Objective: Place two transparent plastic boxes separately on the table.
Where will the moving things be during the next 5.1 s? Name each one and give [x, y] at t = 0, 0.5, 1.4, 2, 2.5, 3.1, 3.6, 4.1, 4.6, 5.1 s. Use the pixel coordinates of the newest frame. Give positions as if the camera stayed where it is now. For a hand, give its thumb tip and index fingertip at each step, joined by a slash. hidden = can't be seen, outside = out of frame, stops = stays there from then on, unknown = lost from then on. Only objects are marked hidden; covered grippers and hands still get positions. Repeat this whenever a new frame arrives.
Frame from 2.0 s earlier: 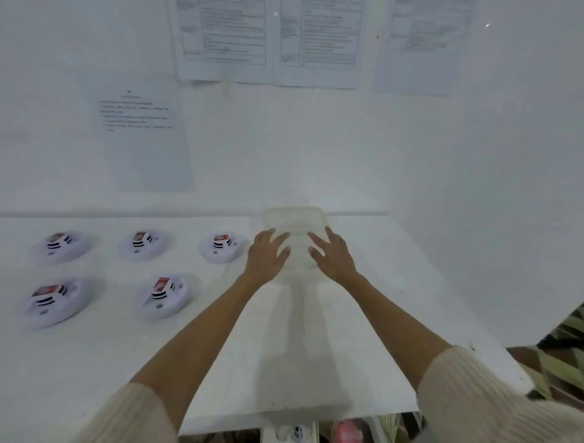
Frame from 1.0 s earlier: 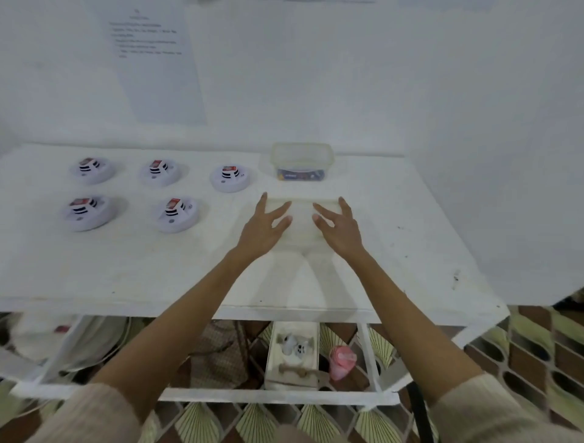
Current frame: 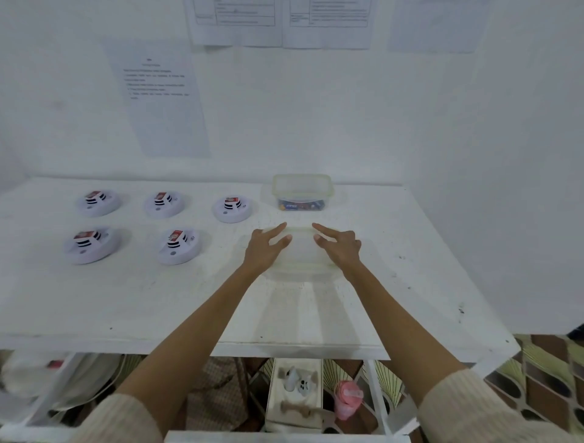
large green-rimmed clear lid: [302, 248] [300, 248] [296, 242] [295, 248] [297, 248] [297, 248] [299, 246] [300, 244] [302, 232] [357, 208]
left hand: [289, 234]/[283, 222] [298, 236]/[287, 214] [288, 232]/[290, 215] [291, 235]/[279, 223] [296, 230]/[282, 217] [299, 232]/[287, 214] [301, 229]/[279, 210] [299, 227]/[275, 208] [288, 208]/[270, 195] [289, 236]/[272, 227]
right hand: [316, 233]/[315, 224] [309, 237]/[317, 217] [320, 238]/[328, 224] [305, 233]/[306, 223] [305, 232]/[307, 221] [303, 239]/[305, 220] [301, 234]/[313, 215] [301, 229]/[321, 210] [309, 220]/[332, 192] [372, 190]/[414, 173]

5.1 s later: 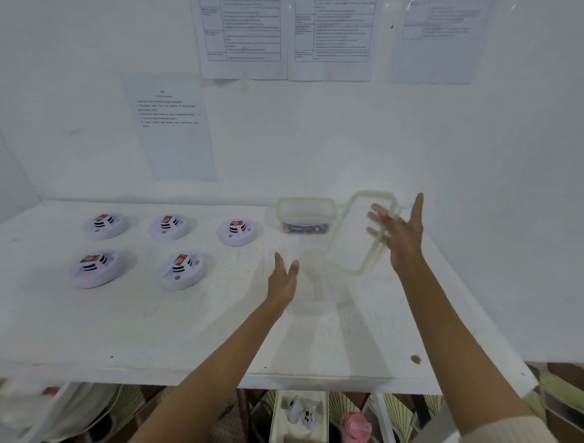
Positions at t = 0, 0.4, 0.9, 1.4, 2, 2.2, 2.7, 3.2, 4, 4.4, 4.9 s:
large clear plastic box: [310, 279] [274, 252] [285, 245] [315, 269] [307, 278] stops
large green-rimmed clear lid: [361, 232] [340, 234] [307, 290] stops
small clear box of batteries: [306, 221] [306, 221] [306, 221] [306, 221] [306, 221] [306, 221] [306, 221] [306, 221] [304, 224] [306, 229] [303, 237]
small green-rimmed clear lid: [307, 209] [307, 209] [307, 209] [307, 209] [307, 209] [307, 209] [307, 209] [307, 209] [305, 212] [305, 217] [303, 225]
left hand: [294, 259]/[276, 250] [243, 236]/[228, 220] [260, 228]/[266, 221] [297, 237]/[294, 229] [285, 255]/[281, 242] [288, 259]/[280, 243] [289, 261]/[285, 244] [298, 217]/[294, 206] [293, 201]/[291, 195] [294, 207]/[290, 200] [291, 215]/[288, 206]
right hand: [376, 214]/[416, 197] [346, 235]/[365, 199] [328, 260]/[351, 232] [352, 255]/[353, 243] [337, 271]/[339, 249] [332, 268]/[334, 247] [323, 269]/[329, 245] [325, 227]/[331, 209] [312, 201]/[316, 193] [313, 206]/[316, 199] [315, 214]/[315, 208]

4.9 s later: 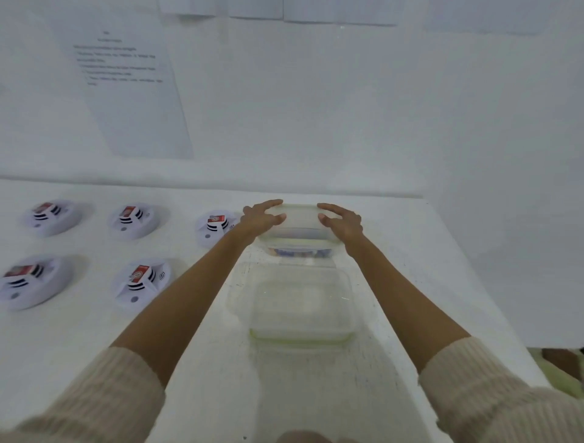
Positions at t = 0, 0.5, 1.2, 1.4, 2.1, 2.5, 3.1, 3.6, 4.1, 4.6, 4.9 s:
small clear box of batteries: [300, 239] [298, 245] [298, 236] [299, 233] [297, 227] [298, 230] [298, 225] [296, 228] [291, 219] [281, 200] [315, 225]
small green-rimmed clear lid: [300, 224] [299, 229] [298, 219] [299, 216] [298, 210] [298, 211] [297, 205] [316, 178] [346, 192] [315, 220] [315, 220]
red battery: hidden hidden hidden hidden hidden hidden hidden hidden hidden [269, 211] [301, 226]
left hand: [286, 213]/[282, 200] [281, 220]/[282, 203] [284, 208]/[298, 197] [282, 209]/[289, 195] [299, 199]/[285, 185] [300, 205]/[295, 184] [299, 196]/[274, 173] [275, 179]/[263, 172] [267, 196]/[256, 178] [272, 171]/[272, 144] [323, 194]/[333, 163]
right hand: [316, 213]/[316, 204] [313, 223]/[315, 202] [302, 219]/[324, 195] [298, 217]/[329, 183] [307, 197]/[317, 178] [304, 204]/[320, 180] [306, 195]/[324, 175] [341, 166]/[367, 150] [332, 203]/[345, 165] [313, 207]/[333, 176] [336, 187]/[344, 178]

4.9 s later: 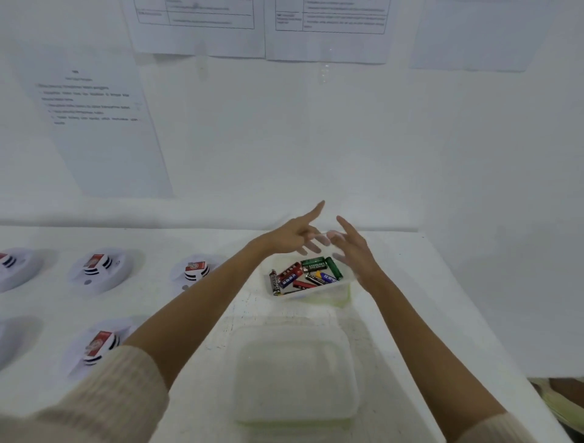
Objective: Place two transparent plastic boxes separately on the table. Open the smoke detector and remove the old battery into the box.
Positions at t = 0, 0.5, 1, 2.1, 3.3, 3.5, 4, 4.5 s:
small clear box of batteries: [306, 272] [308, 276] [297, 276] [274, 280] stops
white round smoke detector: [196, 274] [196, 274] [196, 274] [196, 274] [188, 275] [172, 259] [142, 241] [137, 238]
white detector cover plate: hidden hidden hidden hidden hidden hidden [146, 240] [135, 236]
red battery: [290, 273] [293, 271] [281, 275] [273, 275] stops
left hand: [313, 236]/[323, 201] [284, 239]/[282, 229] [278, 246]/[276, 238] [191, 223]/[193, 216] [190, 254]/[190, 242] [182, 257]/[176, 236] [138, 248]/[141, 209] [132, 276]/[143, 206]
right hand: [327, 229]/[336, 217] [344, 253]/[355, 236] [311, 251]/[317, 237] [235, 236]/[236, 216] [211, 275]/[225, 251] [199, 262]/[216, 236] [155, 244]/[192, 238] [152, 242]/[177, 225]

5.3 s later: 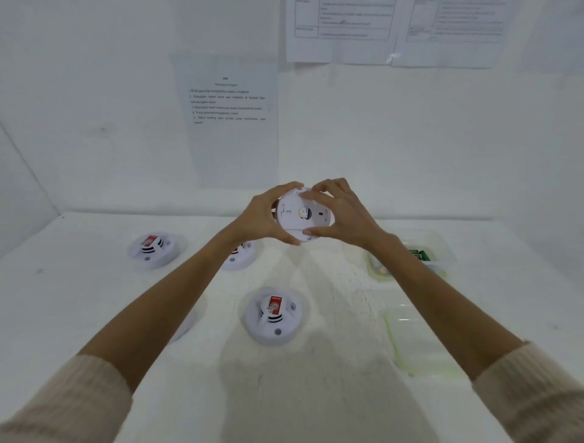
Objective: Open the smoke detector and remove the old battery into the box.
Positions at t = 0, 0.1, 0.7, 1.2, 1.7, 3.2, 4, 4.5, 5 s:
white round smoke detector: [302, 215] [302, 217] [295, 226] [268, 236] [273, 240] [426, 290] [424, 287] [422, 281] [417, 276]
white detector cover plate: [306, 213] [306, 219] [315, 210] [312, 266] [331, 292] stops
red and dark blue battery: hidden hidden hidden [276, 238] [281, 240] [439, 299] [441, 299] [437, 294] [468, 278]
black battery with white lettering: hidden hidden hidden [284, 239] [289, 241] [441, 298] [443, 298] [440, 287] [433, 285]
left hand: [303, 243]/[303, 189] [303, 246]/[304, 191] [297, 253]/[297, 197] [267, 266]/[268, 210] [274, 269]/[273, 213] [404, 319]/[426, 258] [407, 314]/[423, 255] [409, 310]/[425, 253] [401, 305]/[418, 248]
right hand: [305, 231]/[304, 191] [306, 233]/[304, 193] [309, 230]/[311, 193] [316, 275]/[319, 246] [318, 255]/[316, 239] [421, 304]/[441, 264] [417, 312]/[433, 256] [424, 301]/[416, 285] [473, 263]/[463, 260]

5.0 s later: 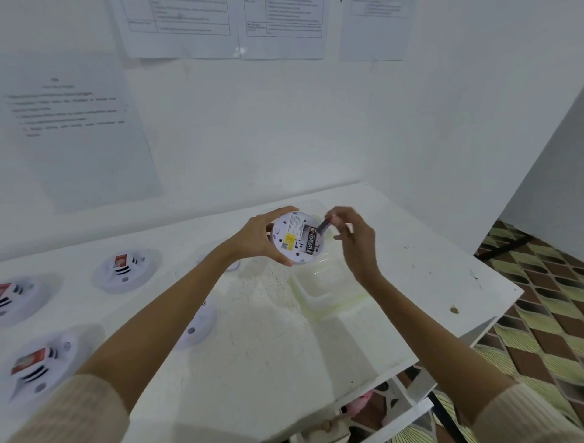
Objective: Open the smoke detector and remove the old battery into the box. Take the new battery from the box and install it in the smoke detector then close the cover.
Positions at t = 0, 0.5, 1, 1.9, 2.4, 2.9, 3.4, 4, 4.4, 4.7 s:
white round smoke detector: [297, 237] [298, 239] [303, 239] [302, 239] [300, 234] [293, 237] [288, 228] [275, 195] [262, 194] [256, 197]
red and dark blue battery: [324, 225] [315, 292] stops
black battery with white lettering: [311, 240] [312, 242] [318, 243] [317, 241] [321, 237] [337, 279] [336, 285] stops
left hand: [294, 265]/[298, 215] [294, 270]/[297, 217] [303, 270]/[303, 215] [301, 272]/[303, 217] [298, 266]/[299, 211] [290, 268]/[294, 213] [288, 256]/[290, 203] [276, 218]/[273, 176] [263, 216]/[258, 175] [257, 222]/[252, 177]
right hand: [336, 215]/[329, 215] [333, 241]/[327, 235] [326, 234]/[322, 230] [317, 239]/[323, 242] [318, 235]/[319, 228] [332, 268]/[326, 258] [301, 256]/[303, 212] [289, 216]/[291, 180] [278, 215]/[282, 197] [289, 228]/[274, 228]

